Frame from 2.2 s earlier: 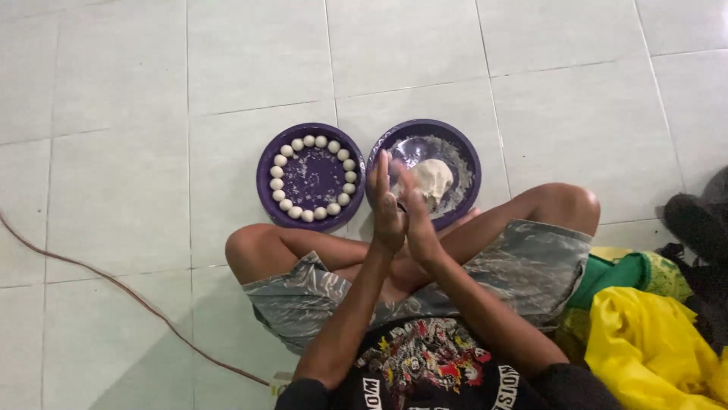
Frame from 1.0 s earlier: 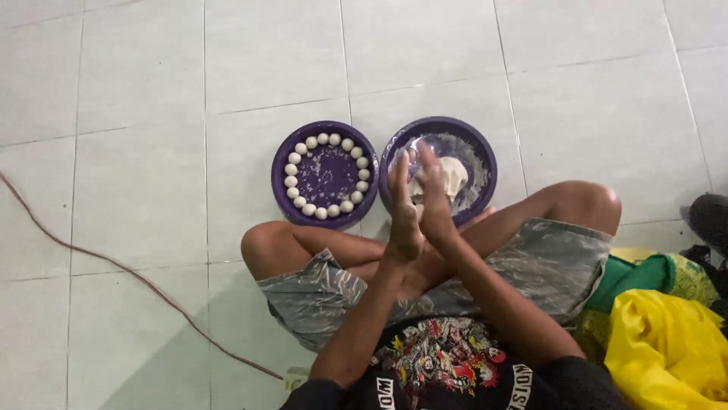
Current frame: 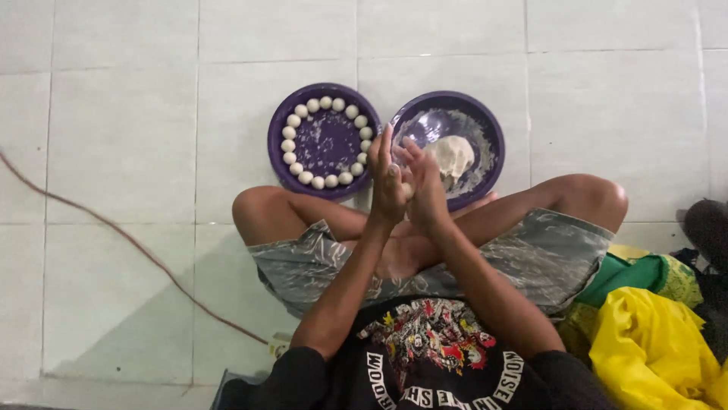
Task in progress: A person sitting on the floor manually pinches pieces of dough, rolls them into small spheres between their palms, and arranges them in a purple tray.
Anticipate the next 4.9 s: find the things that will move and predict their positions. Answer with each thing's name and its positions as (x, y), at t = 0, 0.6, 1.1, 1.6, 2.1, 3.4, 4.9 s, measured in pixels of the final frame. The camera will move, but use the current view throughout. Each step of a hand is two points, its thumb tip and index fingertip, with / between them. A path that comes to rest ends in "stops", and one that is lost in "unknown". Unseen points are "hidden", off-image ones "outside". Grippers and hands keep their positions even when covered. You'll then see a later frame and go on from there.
small white dough ball: (406, 190) (354, 154) (354, 143) stops
left hand: (393, 168)/(392, 128) (359, 161)/(356, 139) (354, 149)/(351, 130) (405, 160)/(409, 147) (403, 172)/(402, 174) (421, 185)/(422, 161) (404, 171)/(406, 150)
right hand: (429, 154)/(406, 136) (390, 148)/(381, 146) (393, 154)/(381, 155) (434, 162)/(430, 150) (435, 183)/(440, 170) (435, 172)/(431, 173) (417, 179)/(421, 177)

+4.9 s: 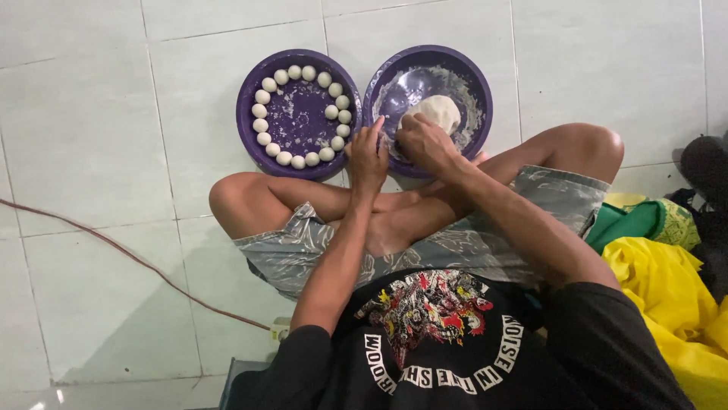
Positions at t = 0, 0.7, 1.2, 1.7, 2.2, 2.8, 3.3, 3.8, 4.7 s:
small white dough ball: hidden hidden hidden (363, 131) (381, 130) (374, 118) hidden hidden (415, 150)
left hand: (383, 139)/(384, 115) (379, 135)/(381, 112) (370, 104)/(380, 96) (338, 101)/(370, 97) (349, 103)/(388, 95) (363, 102)/(372, 80) (414, 107)/(391, 80) (398, 110)/(385, 67) (429, 143)/(398, 107)
right hand: (398, 146)/(402, 143) (444, 78)/(419, 89) (414, 126)/(408, 117) (414, 134)/(408, 130) (388, 132)/(386, 123) (423, 97)/(417, 100) (429, 87)/(414, 77) (421, 122)/(401, 108) (447, 88)/(426, 50)

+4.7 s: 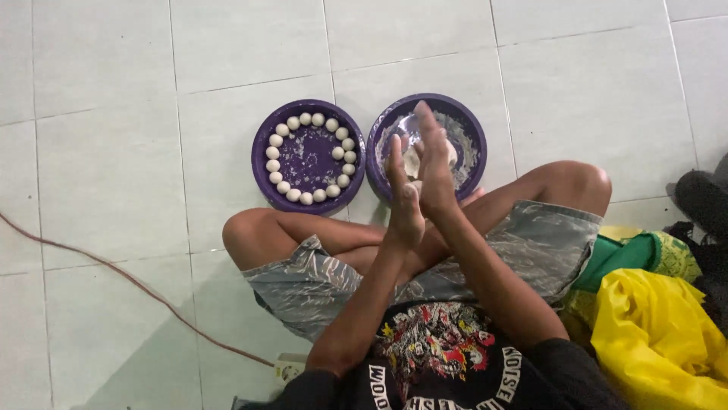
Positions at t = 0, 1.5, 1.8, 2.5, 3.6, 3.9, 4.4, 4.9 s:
small white dough ball: (416, 188) hidden hidden hidden (403, 177) (398, 185) (415, 196) (413, 197)
left hand: (429, 182)/(400, 151) (383, 179)/(371, 134) (395, 183)/(384, 135) (402, 160)/(377, 127) (391, 173)/(377, 127) (380, 171)/(371, 120) (410, 177)/(386, 137) (387, 184)/(376, 132)
right hand: (443, 134)/(423, 103) (403, 135)/(377, 109) (419, 168)/(405, 147) (415, 161)/(403, 139) (413, 168)/(395, 140) (413, 188)/(395, 160) (440, 155)/(420, 123) (410, 169)/(396, 138)

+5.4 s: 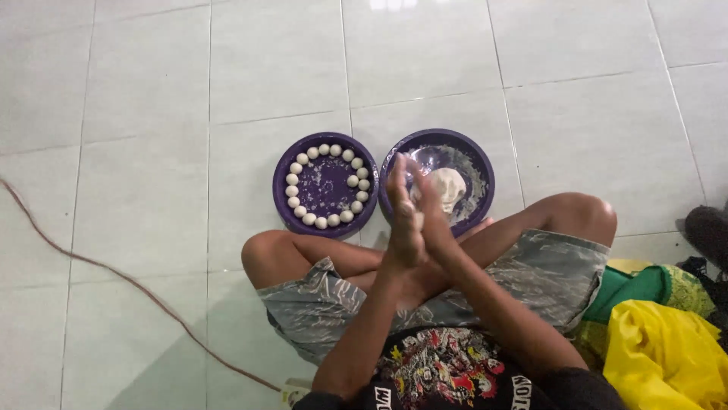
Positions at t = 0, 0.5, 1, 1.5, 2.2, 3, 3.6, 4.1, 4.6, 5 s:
small white dough ball: (417, 219) (409, 224) hidden hidden (426, 213) (422, 221) (421, 203) (408, 224) (410, 221) (412, 219)
left hand: (403, 207)/(396, 169) (416, 197)/(402, 166) (412, 215)/(407, 153) (425, 215)/(409, 174) (414, 207)/(401, 169) (435, 186)/(401, 154) (415, 213)/(402, 172) (399, 192)/(382, 156) (387, 193)/(381, 159) (404, 202)/(394, 168)
right hand: (426, 189)/(411, 165) (429, 184)/(410, 158) (431, 199)/(414, 175) (421, 194)/(406, 169) (442, 172)/(429, 146) (458, 164)/(443, 136) (440, 171)/(424, 146) (425, 186)/(410, 177) (415, 192)/(401, 177) (436, 184)/(419, 162)

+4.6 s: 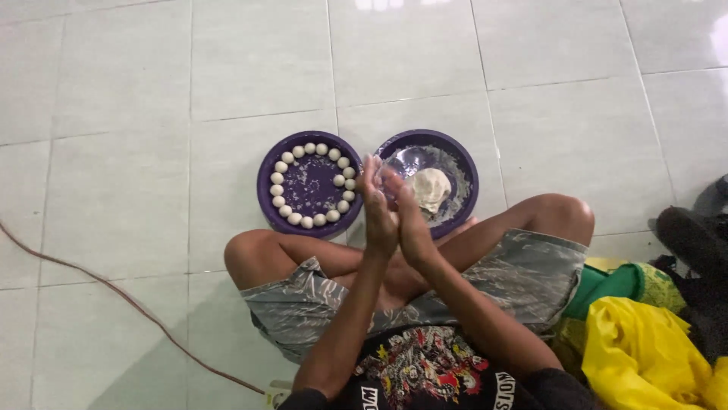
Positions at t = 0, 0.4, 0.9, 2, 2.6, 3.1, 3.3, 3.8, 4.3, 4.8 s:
left hand: (378, 192)/(371, 158) (395, 201)/(385, 167) (404, 206)/(395, 173) (400, 210)/(392, 180) (396, 188)/(370, 163) (390, 201)/(385, 165) (366, 187)/(357, 153) (396, 211)/(390, 164) (376, 196)/(370, 155) (396, 200)/(380, 170)
right hand: (406, 190)/(392, 175) (426, 182)/(410, 161) (437, 171)/(419, 143) (423, 185)/(406, 159) (402, 195)/(388, 168) (400, 187)/(390, 164) (387, 202)/(380, 177) (397, 185)/(395, 162) (389, 196)/(392, 172) (423, 193)/(427, 154)

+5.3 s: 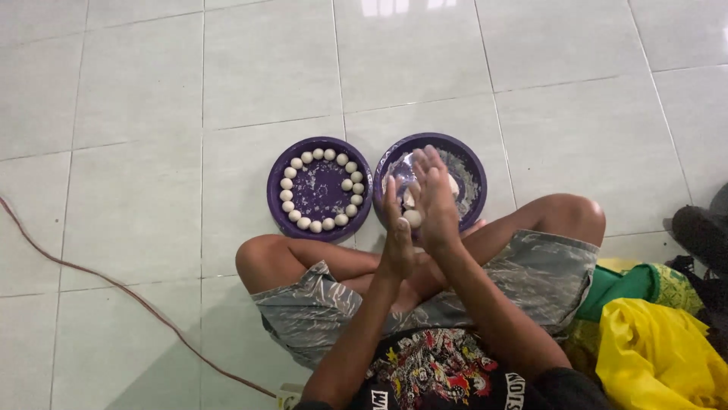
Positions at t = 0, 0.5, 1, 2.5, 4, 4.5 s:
small white dough ball: (412, 219) (404, 226) hidden (405, 230) (405, 197) (393, 205)
left hand: (404, 219)/(394, 179) (388, 214)/(380, 171) (392, 202)/(383, 163) (392, 211)/(372, 167) (370, 196)/(388, 152) (338, 175)/(332, 151)
right hand: (435, 170)/(431, 146) (400, 201)/(391, 191) (416, 201)/(400, 192) (407, 198)/(392, 195) (426, 183)/(408, 173) (400, 199)/(387, 189)

